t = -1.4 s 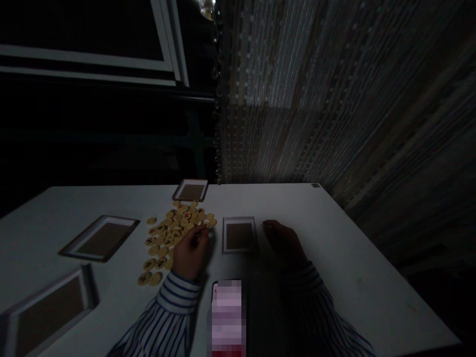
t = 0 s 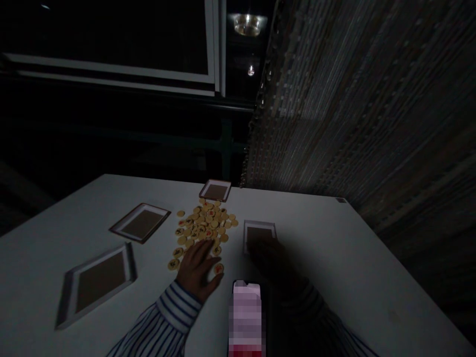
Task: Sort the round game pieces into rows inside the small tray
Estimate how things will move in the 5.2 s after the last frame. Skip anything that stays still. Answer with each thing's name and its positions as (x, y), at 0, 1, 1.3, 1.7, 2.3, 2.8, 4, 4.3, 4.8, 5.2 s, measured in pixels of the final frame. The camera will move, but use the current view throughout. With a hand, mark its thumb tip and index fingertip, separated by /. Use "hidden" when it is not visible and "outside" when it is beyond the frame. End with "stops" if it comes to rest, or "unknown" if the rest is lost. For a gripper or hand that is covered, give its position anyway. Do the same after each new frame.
round wooden game piece with red character: (219, 268) (219, 269) (218, 268) (218, 262) (231, 251) (245, 241) hidden hidden (260, 246) (257, 244)
left hand: (218, 271)/(219, 259) (218, 272)/(219, 262) (218, 271)/(219, 260) (218, 268)/(221, 253) (232, 255)/(234, 243) (244, 246)/(248, 234) (258, 251)/(260, 241) (257, 252)/(260, 242) (255, 247)/(260, 245) (254, 243)/(255, 242)
right hand: (252, 249)/(248, 247) (248, 260)/(242, 256) (248, 260)/(242, 257) (250, 259)/(244, 254) (261, 252)/(256, 251) (269, 246)/(265, 247) (265, 246)/(259, 242) stops

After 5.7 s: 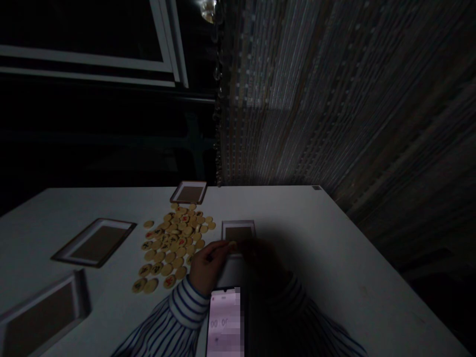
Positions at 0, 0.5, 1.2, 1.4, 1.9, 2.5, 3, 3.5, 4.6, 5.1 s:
round wooden game piece with red character: (233, 245) (234, 245) (235, 249) (236, 249) (233, 248) (235, 248) (236, 248) (233, 247) (262, 248) (261, 244)
left hand: (230, 247)/(229, 244) (232, 248)/(232, 245) (231, 251)/(233, 249) (231, 251)/(233, 249) (230, 248)/(230, 246) (232, 249)/(233, 249) (234, 251)/(235, 248) (231, 247)/(231, 245) (222, 247)/(223, 242) (220, 249)/(221, 240)
right hand: (241, 246)/(236, 247) (240, 246)/(235, 247) (240, 249)/(233, 251) (239, 249)/(233, 252) (236, 250)/(233, 250) (240, 249)/(234, 251) (242, 247)/(235, 250) (237, 250)/(232, 248) (253, 241)/(248, 238) (254, 246)/(248, 239)

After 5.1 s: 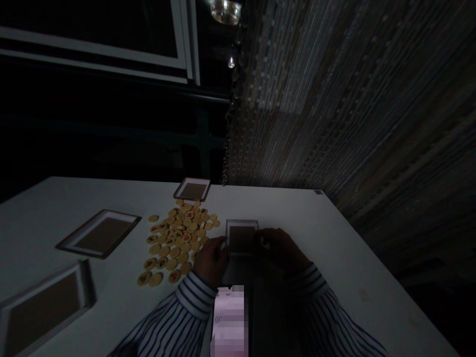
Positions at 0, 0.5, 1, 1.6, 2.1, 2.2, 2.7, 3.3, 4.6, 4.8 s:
round wooden game piece with red character: (266, 244) hidden hidden hidden hidden hidden hidden hidden (257, 251) (257, 251)
right hand: (259, 246)/(253, 238) (251, 245)/(250, 246) (251, 246)/(250, 248) (251, 244)/(252, 245) (251, 244)/(251, 248) (251, 245)/(250, 248) (250, 246)/(252, 250) (253, 244)/(253, 246) (261, 253)/(256, 240) (262, 253)/(261, 238)

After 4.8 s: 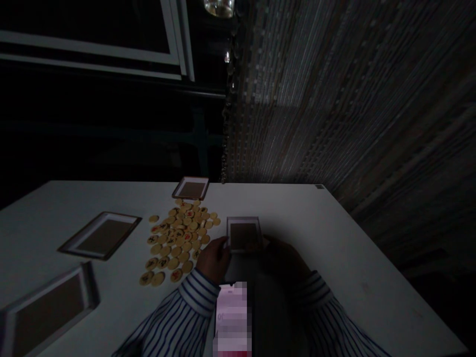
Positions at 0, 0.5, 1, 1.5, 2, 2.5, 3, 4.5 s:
round wooden game piece with red character: (176, 276) (176, 276) (176, 276) (176, 276) (176, 276) (176, 276) (176, 276) (213, 262)
left hand: (227, 248)/(227, 238) (226, 244)/(227, 238) (190, 255)/(190, 251) (176, 276)/(174, 265) (175, 282)/(172, 271) (176, 281)/(173, 271) (176, 279)/(173, 271) (211, 268)/(213, 255)
right hand: (263, 249)/(262, 235) (271, 240)/(268, 235) (265, 240)/(259, 237) (230, 247)/(223, 246) (197, 274)/(193, 270) (199, 275)/(196, 273) (199, 276)/(195, 276) (249, 238)/(242, 234)

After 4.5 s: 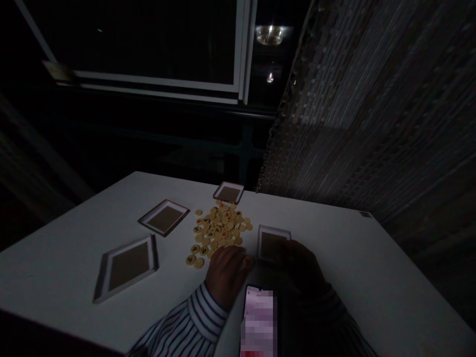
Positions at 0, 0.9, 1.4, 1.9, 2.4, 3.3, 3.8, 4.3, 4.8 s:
round wooden game piece with red character: (248, 262) (264, 237) (264, 241) (269, 245) (268, 246) hidden hidden hidden hidden
left hand: (246, 266)/(248, 255) (264, 240)/(264, 233) (265, 244)/(265, 238) (266, 248)/(267, 242) (264, 244)/(265, 242) (258, 245)/(260, 242) stops
right hand: (283, 249)/(276, 243) (286, 252)/(284, 246) (283, 245)/(277, 243) (273, 244)/(267, 247) (271, 246)/(265, 244) (278, 249)/(273, 246) (274, 251)/(273, 252) stops

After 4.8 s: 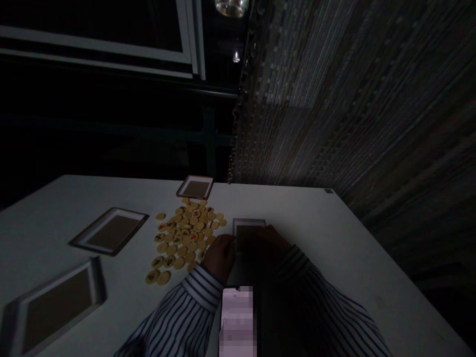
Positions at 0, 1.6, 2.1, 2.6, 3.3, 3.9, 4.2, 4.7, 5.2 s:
left hand: (232, 244)/(237, 239) (233, 247)/(237, 241) (225, 242)/(227, 234) (214, 240)/(212, 234) (215, 242)/(213, 236) (216, 241)/(214, 235) (221, 238)/(217, 231) (219, 234)/(218, 229) (221, 235)/(223, 232)
right hand: (250, 246)/(249, 248) (270, 242)/(267, 236) (272, 238)/(268, 231) (242, 243)/(238, 239) (241, 247)/(236, 242) stops

